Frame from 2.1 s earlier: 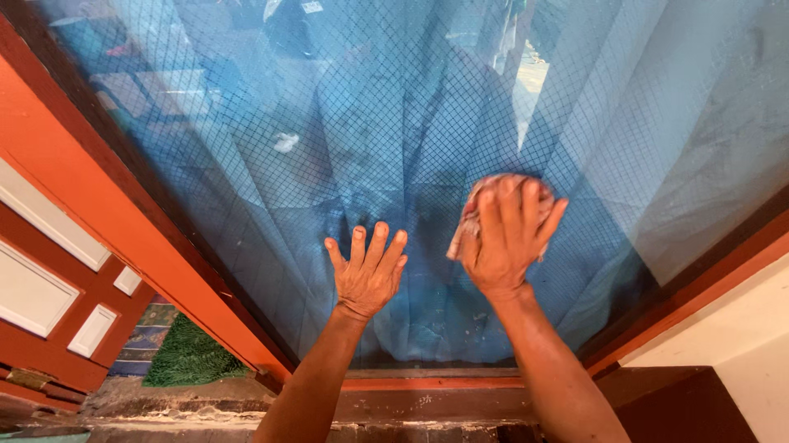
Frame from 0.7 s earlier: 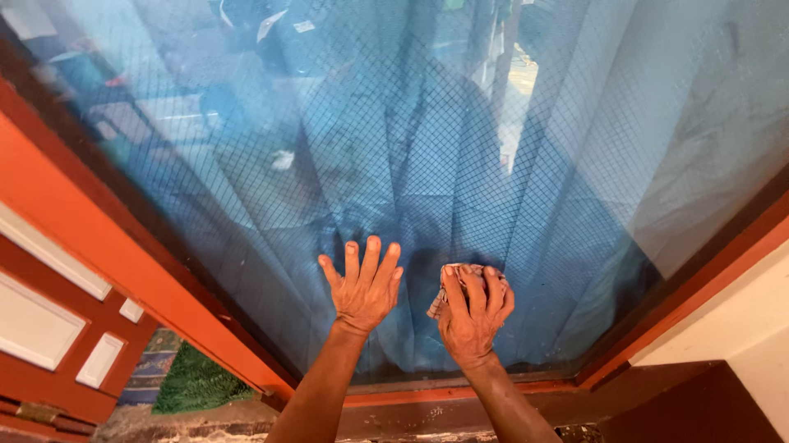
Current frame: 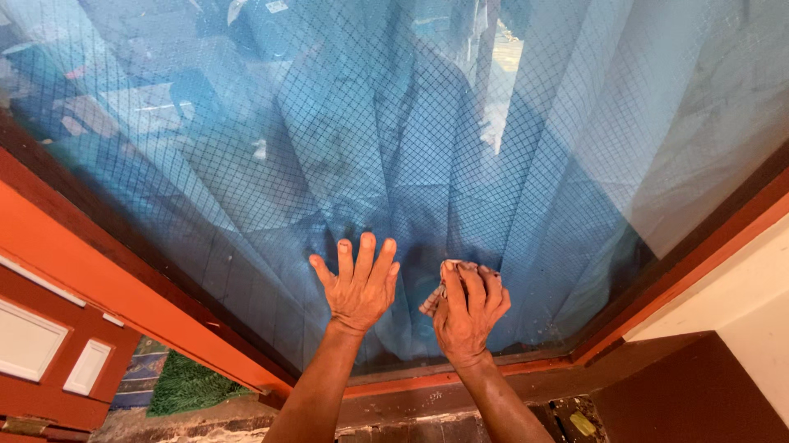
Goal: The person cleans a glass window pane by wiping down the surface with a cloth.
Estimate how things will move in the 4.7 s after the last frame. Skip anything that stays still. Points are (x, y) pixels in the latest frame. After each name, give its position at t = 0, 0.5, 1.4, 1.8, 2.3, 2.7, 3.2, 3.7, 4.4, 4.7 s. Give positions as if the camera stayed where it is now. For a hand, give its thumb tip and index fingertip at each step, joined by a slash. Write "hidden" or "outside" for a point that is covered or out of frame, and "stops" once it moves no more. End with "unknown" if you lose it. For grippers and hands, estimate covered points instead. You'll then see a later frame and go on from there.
red and white checkered cloth: (459, 284) (458, 288) (476, 254) (464, 281) (457, 296) (492, 227) (506, 243) (498, 298) (448, 301) (440, 241)
left hand: (394, 264)/(389, 240) (395, 263)/(389, 240) (389, 267)/(385, 242) (389, 267)/(386, 243) (388, 264)/(384, 240) (387, 264)/(382, 241) (388, 269)/(381, 247) (365, 281)/(344, 258) stops
right hand: (449, 287)/(448, 267) (446, 291)/(443, 269) (445, 258)/(458, 230) (433, 281)/(434, 262) (424, 290)/(420, 277) (455, 236)/(466, 213) (489, 241)/(496, 217) (470, 315)/(470, 292) (430, 307)/(430, 286) (410, 258)/(414, 232)

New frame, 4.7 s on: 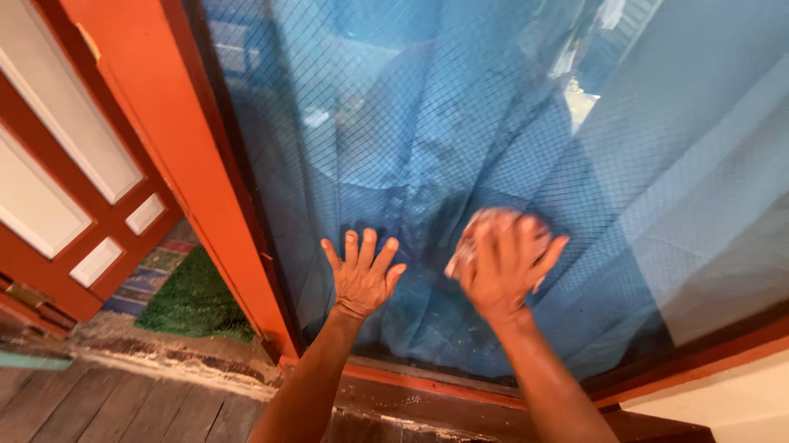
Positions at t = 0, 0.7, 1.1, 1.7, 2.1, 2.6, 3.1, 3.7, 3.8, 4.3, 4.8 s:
red and white checkered cloth: (498, 246) (480, 256) (432, 302) (415, 262) (406, 252) (373, 254) (369, 272) (357, 227) (355, 236) (336, 248) (334, 254)
left hand: (403, 263)/(393, 239) (388, 266)/(374, 237) (380, 268)/(371, 245) (360, 271)/(363, 248) (351, 273)/(352, 247) (348, 288)/(346, 263) (392, 311)/(385, 283) (380, 229)/(350, 200) (374, 240)/(352, 216) (364, 244)/(335, 215) (348, 234)/(313, 222)
right hand: (466, 253)/(476, 231) (466, 278)/(473, 256) (408, 304)/(407, 287) (394, 266)/(407, 246) (383, 256)/(391, 235) (358, 276)/(360, 244) (385, 276)/(383, 261) (457, 258)/(479, 238) (458, 256)/(479, 234) (457, 250)/(474, 228) (460, 253)/(473, 230)

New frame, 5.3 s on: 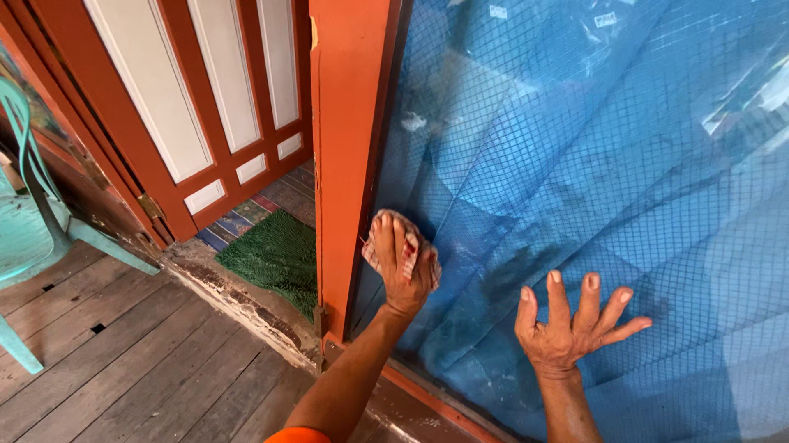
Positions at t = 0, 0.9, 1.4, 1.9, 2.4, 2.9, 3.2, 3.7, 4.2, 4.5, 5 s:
red and white checkered cloth: (401, 249) (418, 257) (393, 296) (412, 265) (395, 288) (414, 279) (404, 301) (414, 295) (454, 278) (428, 302) (448, 290)
left hand: (424, 246)/(396, 222) (448, 269)/(438, 241) (412, 298)/(397, 273) (442, 277)/(425, 246) (419, 297)/(403, 263) (434, 291)/(426, 266) (422, 308)/(414, 281) (436, 306)/(430, 281) (480, 289)/(464, 256) (445, 309)/(436, 280) (464, 301)/(453, 271)
right hand: (529, 293)/(552, 277) (532, 296)/(560, 284) (530, 298)/(558, 282) (532, 298)/(561, 282) (531, 298)/(558, 282) (530, 297)/(557, 282) (531, 294)/(558, 278) (529, 295)/(557, 280) (535, 306)/(559, 291) (541, 320)/(567, 305) (536, 323)/(570, 305)

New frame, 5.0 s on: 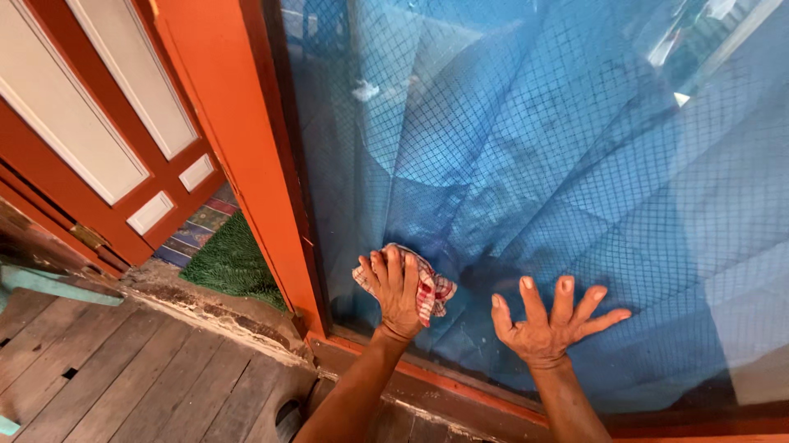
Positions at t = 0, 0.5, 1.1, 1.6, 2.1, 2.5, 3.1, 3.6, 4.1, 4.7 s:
red and white checkered cloth: (406, 281) (403, 315) (412, 323) (452, 288) (430, 324) (457, 299) (478, 295) (506, 304) (488, 311) (482, 299)
left hand: (425, 289)/(407, 260) (427, 317)/(406, 291) (435, 327)/(420, 299) (478, 296)/(467, 267) (449, 328)/(442, 300) (483, 307)/(474, 278) (502, 309)/(495, 274) (476, 323)/(490, 282) (449, 325)/(464, 297) (454, 317)/(457, 289)
right hand: (498, 299)/(527, 275) (501, 299)/(530, 276) (506, 298)/(529, 274) (525, 301)/(531, 278) (525, 296)/(528, 279) (532, 298)/(532, 277) (521, 351)/(523, 331) (496, 328)/(517, 304) (454, 309)/(484, 296) (468, 315)/(489, 298)

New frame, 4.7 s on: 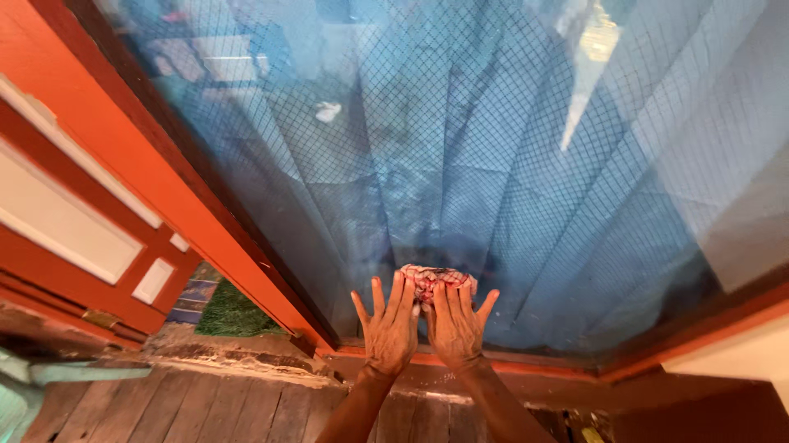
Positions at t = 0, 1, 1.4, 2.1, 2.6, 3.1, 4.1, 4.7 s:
red and white checkered cloth: (435, 287) (450, 258) (447, 281) (454, 266) (435, 266) (437, 296) (467, 268) (468, 264)
left hand: (415, 311)/(409, 283) (448, 288)/(439, 261) (453, 303)/(439, 273) (469, 254)/(467, 244) (457, 261)/(430, 247) (455, 290)/(443, 273) (492, 264)/(480, 248) (495, 257)/(480, 239)
right hand: (427, 305)/(442, 284) (456, 277)/(463, 254) (481, 310)/(473, 290) (540, 300)/(542, 283) (555, 278)/(580, 257) (541, 278)/(561, 256) (558, 274)/(566, 253) (580, 268)/(592, 246)

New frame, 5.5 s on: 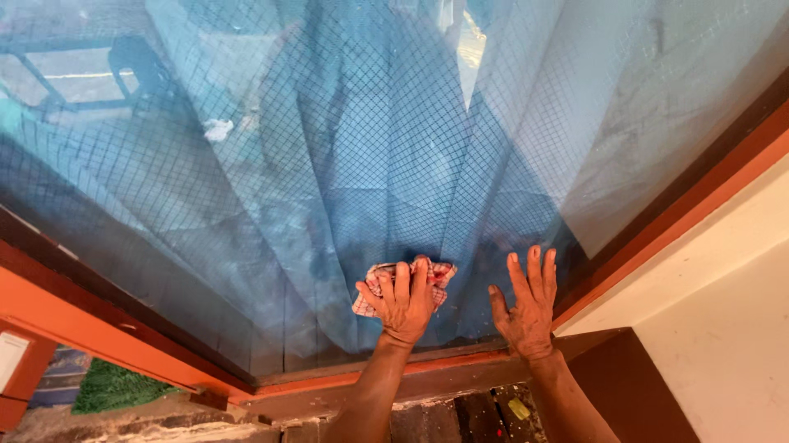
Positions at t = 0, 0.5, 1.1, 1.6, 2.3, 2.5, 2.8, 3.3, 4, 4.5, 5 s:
red and white checkered cloth: (404, 287) (420, 291) (442, 299) (455, 303) (474, 303) (481, 290) (498, 286) (517, 289) (511, 270) (530, 271) (530, 273)
left hand: (427, 272)/(418, 258) (443, 286)/(427, 269) (462, 290)/(445, 276) (482, 297)/(467, 281) (503, 298)/(489, 280) (512, 286)/(497, 265) (524, 280)/(512, 262) (528, 302)/(523, 274) (439, 295)/(443, 276) stops
right hand: (496, 286)/(513, 255) (518, 279)/(526, 257) (552, 263)/(557, 244) (554, 254)/(558, 235) (563, 255)/(565, 235) (568, 250)/(568, 233) (592, 243)/(585, 229) (540, 317)/(542, 291) (467, 283)/(502, 264) (492, 274)/(532, 261) (506, 273)/(503, 271)

